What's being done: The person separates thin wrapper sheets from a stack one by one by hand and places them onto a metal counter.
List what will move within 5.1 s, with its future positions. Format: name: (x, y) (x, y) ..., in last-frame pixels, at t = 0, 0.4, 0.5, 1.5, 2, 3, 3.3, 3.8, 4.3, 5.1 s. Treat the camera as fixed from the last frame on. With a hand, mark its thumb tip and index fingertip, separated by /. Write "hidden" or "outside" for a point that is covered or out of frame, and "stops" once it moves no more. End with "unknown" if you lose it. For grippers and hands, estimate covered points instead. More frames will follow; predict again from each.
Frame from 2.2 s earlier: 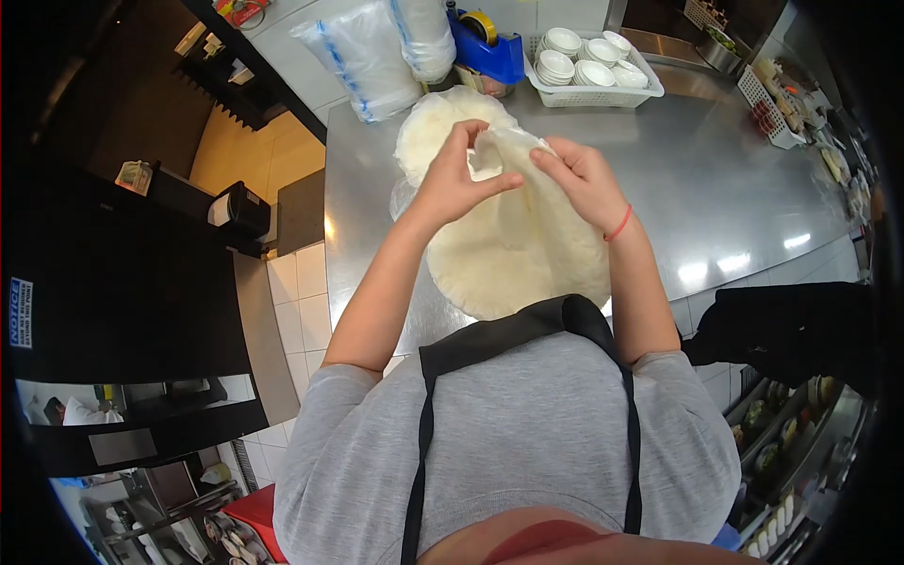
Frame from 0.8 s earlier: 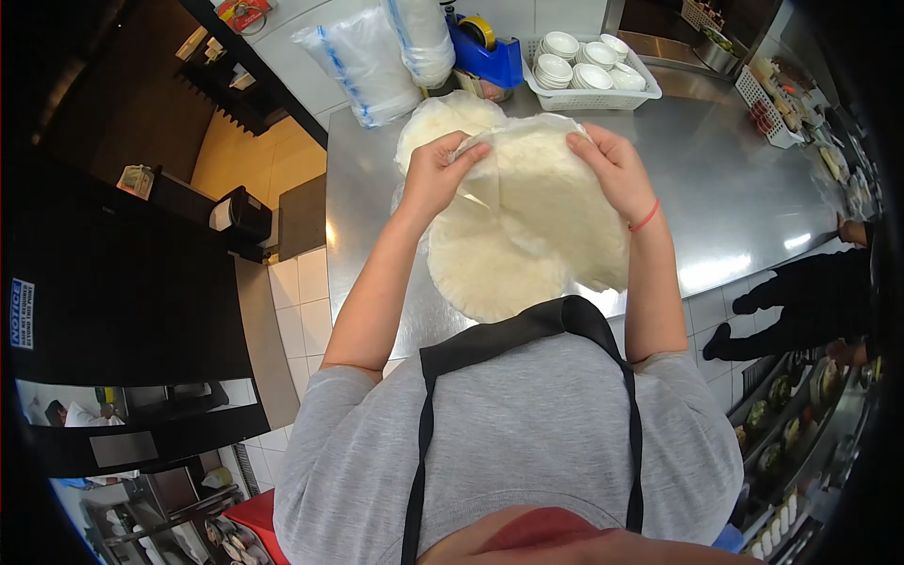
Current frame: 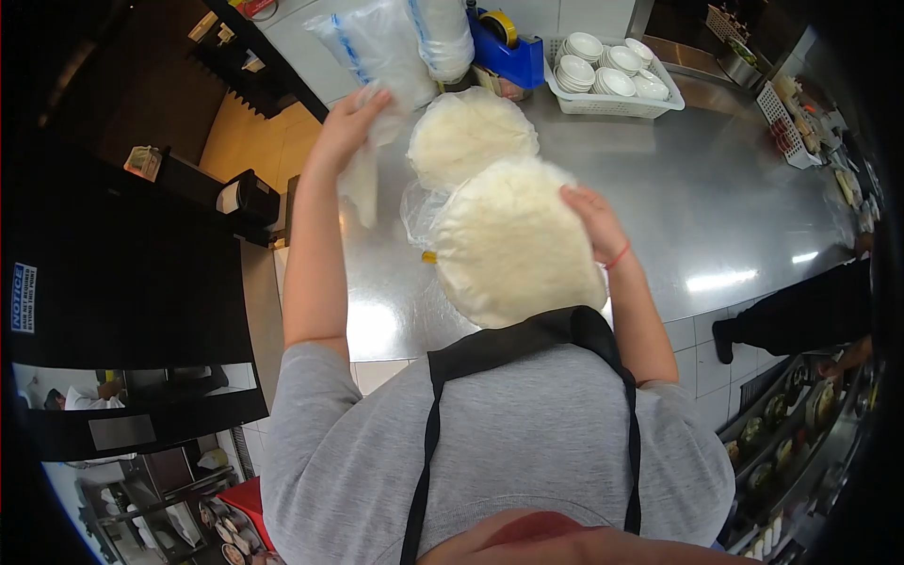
thin torn translucent wrapper sheet: (367, 155) (379, 144) (350, 144) (447, 142) (433, 123) (472, 143) stops
round white wrapper sheets: (517, 240) (504, 256) (504, 256) (504, 256) (504, 256) (504, 256) (504, 256) (506, 258) (516, 261) (525, 243)
left hand: (386, 91)/(389, 99) (344, 71)/(359, 79) (327, 84)/(343, 91) (440, 87)/(442, 95) (419, 68)/(423, 75) (440, 89)/(431, 81) (429, 171)/(421, 161) (446, 262)/(435, 247) (475, 254)/(470, 238) outside
right hand: (560, 195)/(545, 196) (504, 155)/(502, 150) (474, 154)/(470, 151) (481, 111)/(466, 121) (460, 113)/(458, 116) (511, 102)/(516, 104) (553, 182)/(560, 182) (540, 231)/(548, 216) (481, 271)/(488, 275) (508, 270)/(509, 274)

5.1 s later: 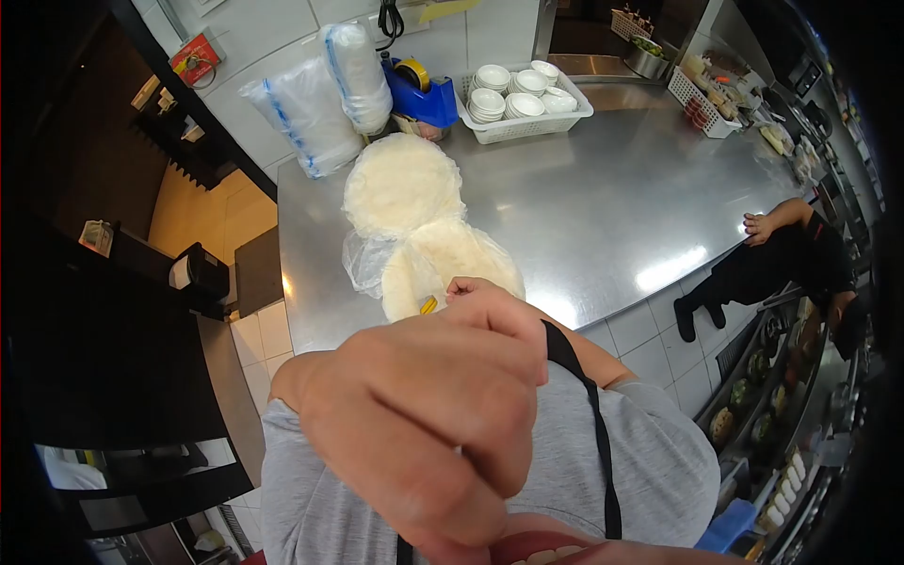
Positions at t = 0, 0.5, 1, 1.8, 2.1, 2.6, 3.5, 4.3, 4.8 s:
round white wrapper sheets: (463, 271) (456, 282) (450, 287) (445, 287) (445, 290) (461, 292) (472, 221) (462, 272) (456, 281)
left hand: outside/(484, 533) (443, 548)/(389, 536) (384, 542)/(354, 522) (408, 279)/(407, 279) (434, 288)/(411, 271) (439, 279)/(442, 277) (355, 218)/(360, 240) (442, 246)/(412, 201) (454, 236)/(440, 226)
right hand: (450, 297)/(452, 300) (455, 287)/(454, 291) (452, 276)/(451, 279) (465, 267)/(461, 272) (441, 291)/(441, 296) (458, 267)/(459, 272) (515, 188)/(504, 186) (444, 224)/(446, 225) (450, 224)/(456, 232)

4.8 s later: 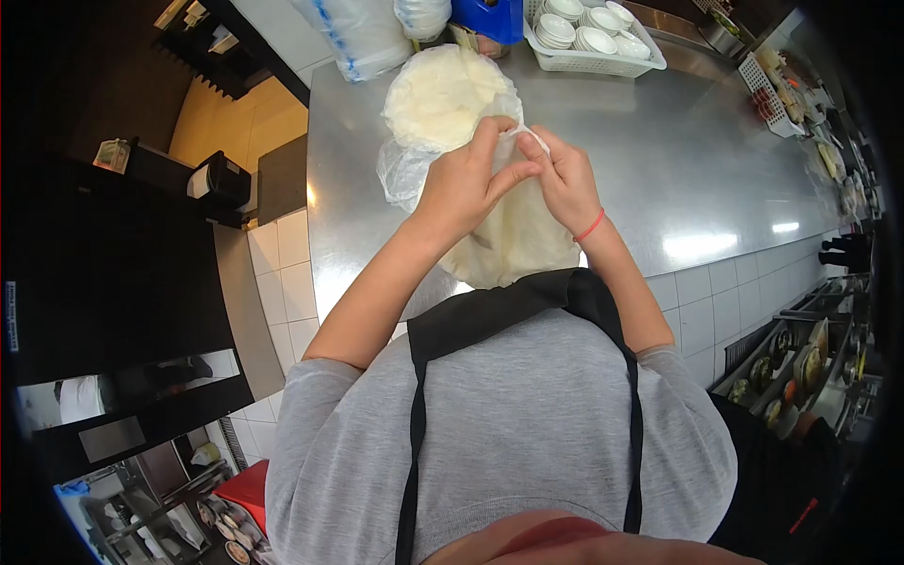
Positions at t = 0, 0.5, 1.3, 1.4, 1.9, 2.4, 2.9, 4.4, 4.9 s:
round white wrapper sheets: (511, 205) (557, 184) (550, 216) (567, 207) (624, 158) (726, 244) (603, 164) (495, 205) (501, 208)
round cream wrapper sheets: hidden (478, 182) (526, 211) (513, 189) (455, 140) (355, 203) (484, 161) hidden (448, 171)
left hand: (523, 152)/(507, 138) (458, 127)/(447, 136) (538, 153)/(514, 158) (492, 130)/(476, 144) (340, 110)/(349, 104) (416, 128)/(394, 120) (433, 161)/(432, 157) (432, 191)/(417, 175) (502, 192)/(498, 188)
right hand: (521, 137)/(522, 149) (581, 134)/(576, 140) (557, 173)/(566, 159) (590, 150)/(596, 148) (711, 147)/(707, 153) (718, 164)/(716, 167) (679, 104)/(668, 100) (554, 203)/(561, 184) (509, 223)/(503, 199)

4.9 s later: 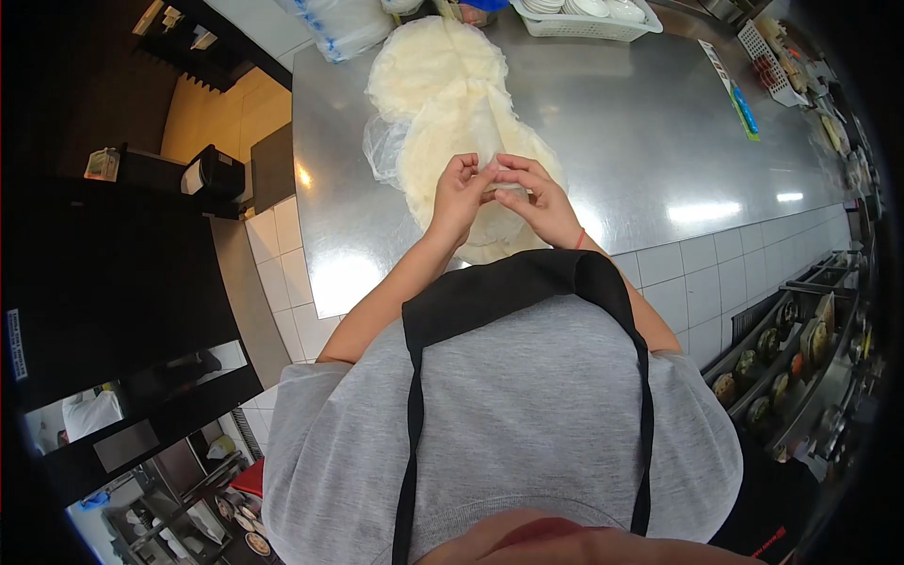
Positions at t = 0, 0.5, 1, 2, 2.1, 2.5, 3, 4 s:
round white wrapper sheets: (492, 181) (478, 176) (485, 186) (488, 190) (488, 190) (488, 190) (488, 191) (518, 144)
left hand: (492, 164)/(488, 160) (462, 145)/(461, 140) (493, 169)/(488, 145) (488, 185)/(482, 153) (482, 184)/(475, 151) (495, 194)/(489, 160) (489, 177)/(482, 150) (461, 141)/(459, 136)
right hand: (501, 196)/(494, 171) (498, 187)/(506, 168) (505, 177)/(515, 177) (509, 188)/(529, 193) (514, 182)/(536, 187) (495, 200)/(513, 203) (492, 196)/(503, 169) (523, 41)/(540, 29)

